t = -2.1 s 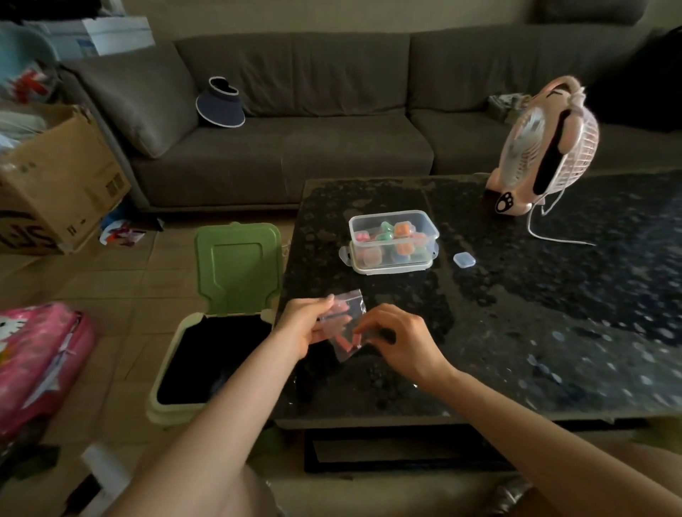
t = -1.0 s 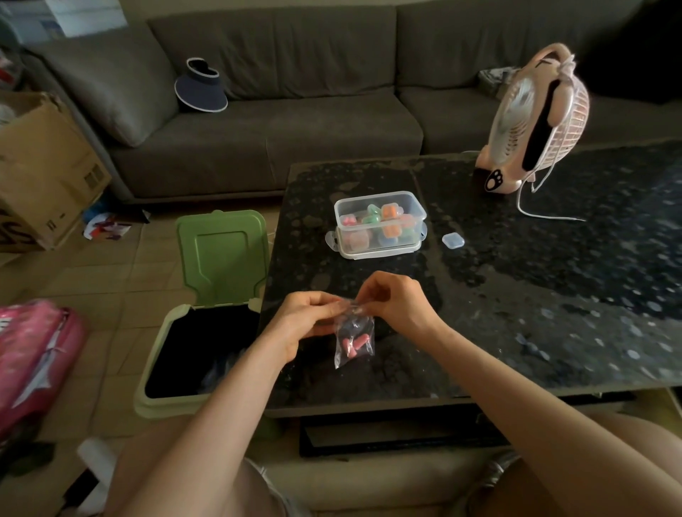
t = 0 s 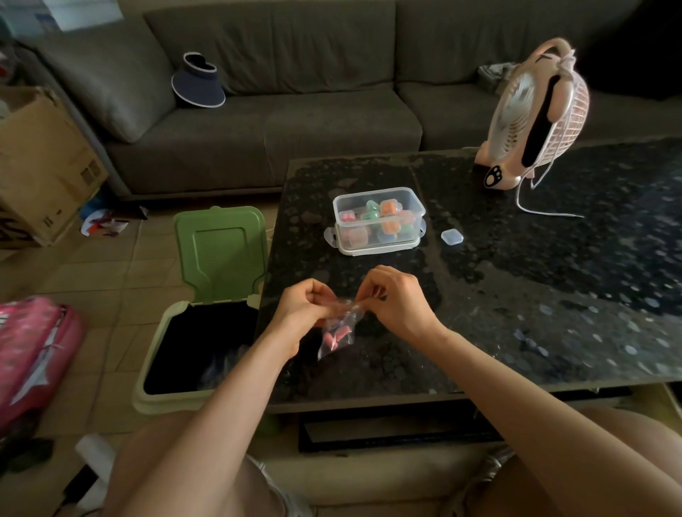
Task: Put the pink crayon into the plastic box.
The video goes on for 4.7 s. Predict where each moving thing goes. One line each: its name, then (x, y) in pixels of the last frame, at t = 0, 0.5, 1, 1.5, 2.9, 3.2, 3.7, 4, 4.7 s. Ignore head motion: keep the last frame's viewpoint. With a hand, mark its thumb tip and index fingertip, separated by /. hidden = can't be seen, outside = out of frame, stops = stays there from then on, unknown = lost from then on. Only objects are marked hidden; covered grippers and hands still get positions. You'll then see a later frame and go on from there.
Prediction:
small clear zip bag: (338, 330) (335, 330) (341, 333) (355, 326) (342, 301) (353, 290) (376, 280) (370, 289) (373, 274)
short pink crayon: (330, 341) (326, 342) (332, 344) (352, 346) (331, 320) (337, 320) (338, 319) (345, 320) (354, 327)
short pink crayon: (342, 334) (336, 338) (345, 340) (366, 338) (341, 314) (354, 311) stops
left hand: (346, 309)/(337, 298) (349, 307)/(347, 296) (348, 304)/(344, 308) (337, 298)/(333, 302) (323, 301)/(325, 316) (323, 299)/(324, 315) (342, 331)/(339, 309) (344, 324)/(339, 318) (386, 287)/(378, 278)
right hand: (358, 306)/(360, 302) (357, 313)/(355, 298) (345, 313)/(347, 306) (356, 303)/(361, 289) (370, 290)/(365, 283) (377, 277)/(374, 271) (396, 275)/(382, 268) (390, 297)/(379, 298) (438, 253)/(442, 226)

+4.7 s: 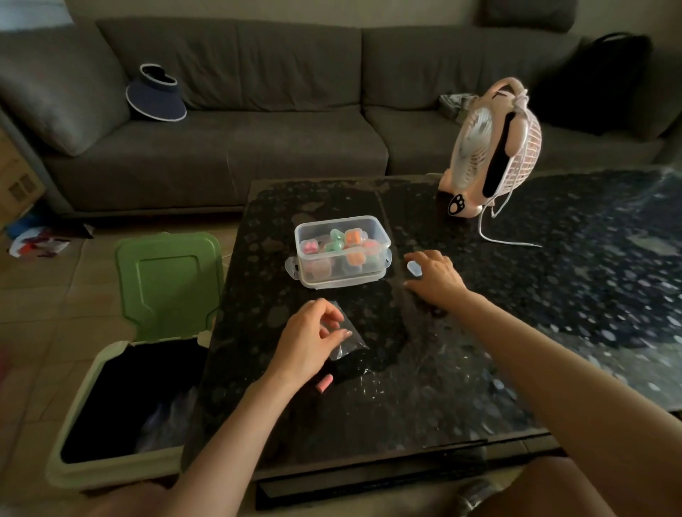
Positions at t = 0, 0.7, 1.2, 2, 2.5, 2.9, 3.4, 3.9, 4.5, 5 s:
short pink crayon: (325, 383) (325, 383) (325, 383) (325, 383) (325, 383) (325, 383) (325, 383) (308, 351) (304, 348) hidden
short pink crayon: (310, 370) (310, 370) (310, 370) (308, 360) (308, 356) (295, 334) (288, 352) (288, 351) (296, 358) (296, 349)
tiny clear hinged case: (415, 268) (400, 291) (333, 332) (315, 338) (282, 329) (282, 341) (283, 342) (290, 348) (299, 353) (297, 343)
left hand: (350, 328)/(341, 318) (337, 374)/(325, 352) (327, 331)/(327, 321) (327, 344)/(312, 335) (289, 329)/(269, 318) (292, 355)/(274, 330) (302, 347)/(276, 329) (302, 355)/(283, 331) (313, 354)/(292, 333) (310, 348)/(292, 326)
right hand: (405, 285)/(408, 256) (397, 294)/(393, 274) (332, 342)/(329, 308) (303, 350)/(303, 324) (316, 341)/(318, 330) (296, 327)/(305, 322) (314, 335)/(307, 329) (303, 345)/(312, 335) (303, 334)/(308, 329) (303, 342)/(308, 326)

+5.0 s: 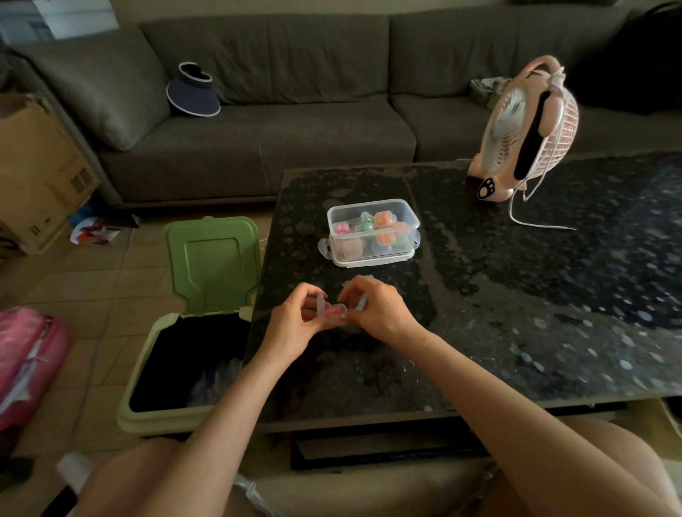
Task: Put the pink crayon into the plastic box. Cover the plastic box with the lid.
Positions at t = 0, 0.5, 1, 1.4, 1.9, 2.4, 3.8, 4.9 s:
small clear zip bag: (359, 300) (359, 300) (359, 300) (373, 272) (321, 260) (173, 320) hidden hidden
tiny clear hinged case: (332, 311) (340, 303) (380, 293) (365, 210) (349, 219) (349, 219) (353, 217) (341, 236)
clear plastic box: (372, 232) (372, 232) (372, 232) (372, 232) (372, 232) (372, 232) (374, 230) (360, 253)
clear clip-on box lid: (370, 255) (370, 255) (370, 255) (370, 255) (370, 255) (370, 255) (381, 251) (397, 201)
left hand: (344, 317)/(327, 297) (349, 313)/(338, 286) (388, 338)/(366, 299) (369, 316)/(365, 314) (307, 261)/(307, 263) (164, 317)/(163, 313) (348, 227)/(345, 242) (316, 258)/(326, 273)
right hand: (337, 312)/(341, 298) (341, 304)/(346, 290) (380, 286)/(385, 282) (363, 209)/(372, 205) (371, 263)/(365, 258) (348, 288)/(343, 288) (417, 234)/(427, 230) (431, 212)/(437, 212)

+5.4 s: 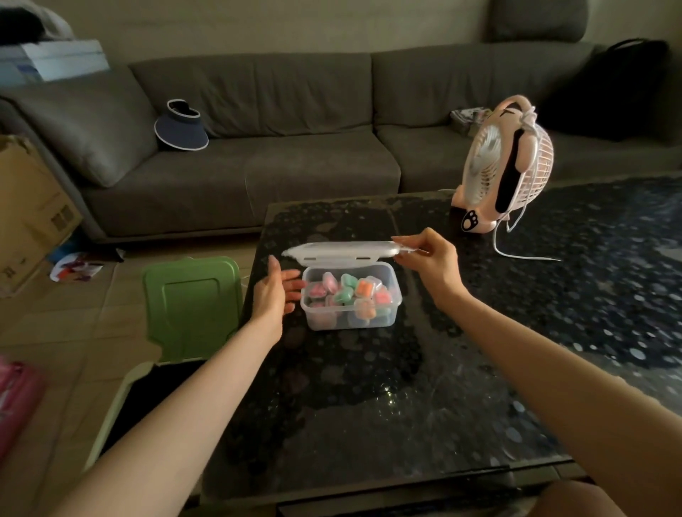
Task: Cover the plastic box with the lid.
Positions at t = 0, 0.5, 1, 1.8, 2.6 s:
clear clip-on box lid: (346, 253) (349, 278) stops
left hand: (273, 257)/(302, 277) (305, 285)/(303, 297) (306, 289)/(293, 292) (351, 302)/(310, 274) (352, 311)/(307, 273)
right hand: (396, 253)/(406, 250) (396, 270)/(385, 260) (390, 279)/(402, 266) (388, 280)/(395, 273) (361, 273)/(354, 261)

